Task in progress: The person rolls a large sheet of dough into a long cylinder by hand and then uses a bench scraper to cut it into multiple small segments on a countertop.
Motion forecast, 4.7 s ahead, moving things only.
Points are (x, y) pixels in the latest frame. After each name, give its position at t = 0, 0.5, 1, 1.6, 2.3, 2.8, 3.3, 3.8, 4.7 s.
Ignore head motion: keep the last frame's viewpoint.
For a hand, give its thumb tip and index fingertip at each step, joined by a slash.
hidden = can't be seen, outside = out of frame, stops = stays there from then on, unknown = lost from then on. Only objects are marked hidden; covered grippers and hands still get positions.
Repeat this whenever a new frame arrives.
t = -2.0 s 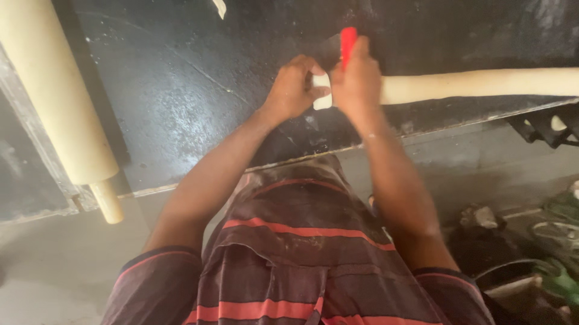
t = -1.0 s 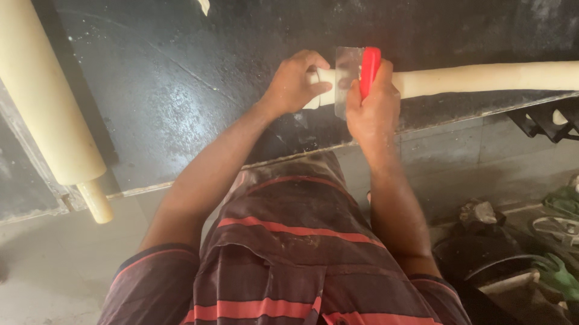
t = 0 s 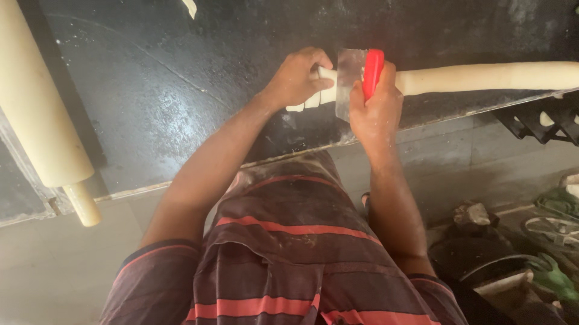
bench scraper with red handle: (358, 81) (352, 56) (368, 82) (368, 61) (369, 79) (370, 70) (364, 90) (357, 56) (366, 58)
left hand: (329, 84)/(327, 67) (328, 81)/(321, 71) (337, 88)/(336, 69) (339, 87)/(333, 73) (339, 85)/(337, 67) (333, 84)/(330, 69) (334, 97)/(332, 79) (334, 87)/(330, 74) (349, 82)/(341, 68)
right hand: (358, 83)/(372, 61) (352, 55)/(365, 38) (366, 83)/(383, 63) (364, 59)/(379, 47) (367, 81)/(386, 56) (371, 75)/(388, 49) (364, 92)/(381, 70) (357, 61)/(370, 44) (361, 65)/(377, 45)

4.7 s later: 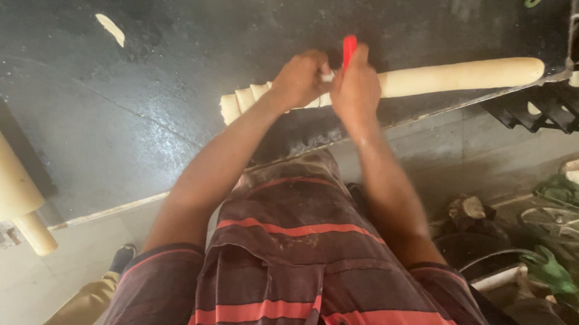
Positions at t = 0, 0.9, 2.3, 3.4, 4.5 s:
bench scraper with red handle: (346, 61) (363, 84) (354, 67) (353, 59) (363, 78)
left hand: (331, 86)/(323, 73) (332, 90)/(330, 73) (340, 85)/(333, 76) (335, 96)/(331, 81) (342, 90)/(338, 75)
right hand: (342, 69)/(356, 49) (362, 86)/(378, 59) (350, 76)/(365, 55) (349, 70)/(363, 53) (360, 87)/(381, 64)

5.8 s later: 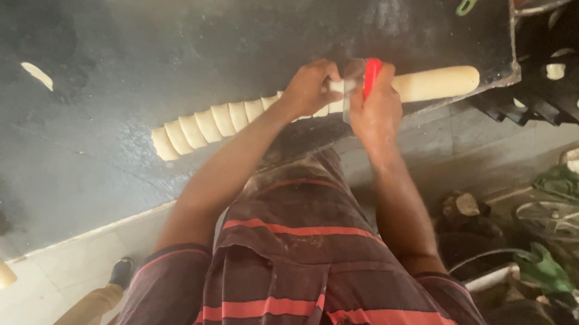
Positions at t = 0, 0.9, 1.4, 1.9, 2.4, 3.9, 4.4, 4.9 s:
bench scraper with red handle: (362, 85) (363, 85) (352, 64) (366, 86) (353, 80) (361, 57) (363, 87) (360, 86)
right hand: (360, 89)/(378, 67) (362, 85)/(380, 62) (348, 62)/(361, 39) (366, 86)/(382, 64) (351, 88)/(367, 67) (356, 62)/(370, 42) (367, 87)/(382, 64) (360, 84)/(379, 59)

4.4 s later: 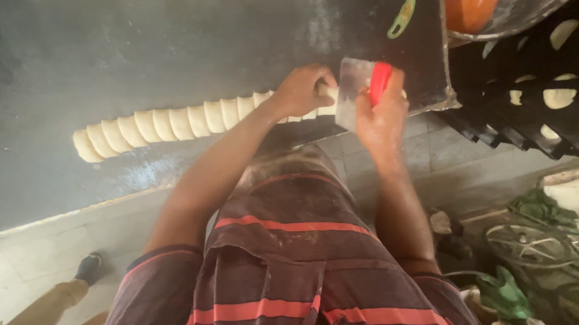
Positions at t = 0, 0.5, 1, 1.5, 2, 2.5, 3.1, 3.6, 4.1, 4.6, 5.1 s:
bench scraper with red handle: (363, 90) (359, 89) (361, 55) (382, 81) (372, 88) (363, 83) (367, 84) (376, 85) (368, 76) (372, 92) (388, 88)
left hand: (331, 104)/(330, 86) (332, 96)/(329, 78) (340, 87)/(337, 74) (345, 93)/(346, 71) (341, 91)/(340, 72) (341, 92)/(335, 77) (340, 93)/(351, 64) (347, 91)/(345, 72) (345, 94)/(341, 78) (345, 91)/(351, 67) (356, 91)/(353, 74)
right hand: (367, 90)/(382, 69) (360, 87)/(380, 63) (357, 66)/(373, 42) (381, 83)/(403, 63) (373, 88)/(392, 66) (362, 87)/(383, 65) (367, 87)/(383, 70) (379, 86)/(401, 62) (365, 87)/(386, 64) (373, 96)/(392, 81) (390, 89)/(411, 69)

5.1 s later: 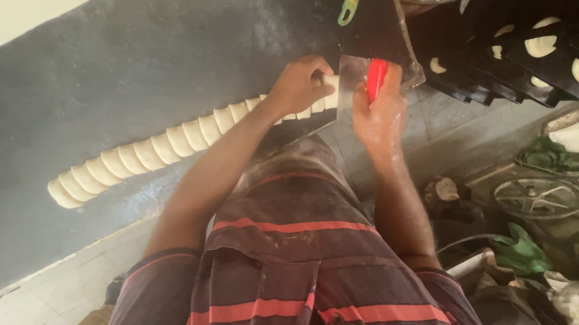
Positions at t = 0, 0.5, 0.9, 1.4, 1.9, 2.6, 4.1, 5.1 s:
bench scraper with red handle: (362, 85) (347, 63) (365, 86) (399, 84) (375, 86) (355, 53) (371, 83) (385, 81)
left hand: (331, 90)/(327, 73) (333, 85)/(327, 72) (331, 86)/(335, 58) (348, 98)/(348, 76) (344, 92)/(340, 73) (340, 90)/(335, 80) (351, 94)/(344, 78) (353, 67)/(356, 52)
right hand: (364, 85)/(381, 62) (343, 75)/(361, 55) (369, 87)/(385, 71) (401, 83)/(421, 64) (377, 86)/(392, 65) (353, 66)/(368, 44) (368, 87)/(387, 64) (394, 76)/(401, 59)

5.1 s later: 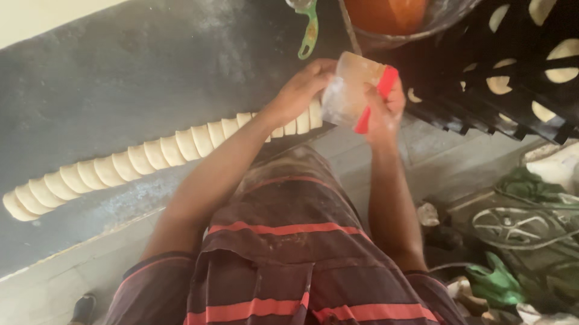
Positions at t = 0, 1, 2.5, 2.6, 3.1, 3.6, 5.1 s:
bench scraper with red handle: (359, 92) (222, 43) (249, 54) stops
long rolled dough log: (172, 151) (172, 151) (172, 151) (172, 151) (172, 151) (172, 151) (193, 153)
dough end slice: (324, 86) (197, 93) (56, 124) (63, 116) (150, 108) (215, 121) hidden
thin dough scrap: hidden hidden (77, 102) (80, 89) hidden hidden hidden
left hand: (330, 79)/(333, 65) (188, 88)/(205, 77) (58, 131)/(46, 108) (70, 125)/(56, 101) (150, 113)/(141, 94) (217, 128)/(206, 98) (280, 150)/(271, 110)
right hand: (368, 88)/(374, 72) (250, 40)/(255, 18) (85, 99)/(70, 94) (82, 89)/(75, 78) (160, 116)/(158, 90) (212, 125)/(214, 107) (324, 141)/(325, 102)

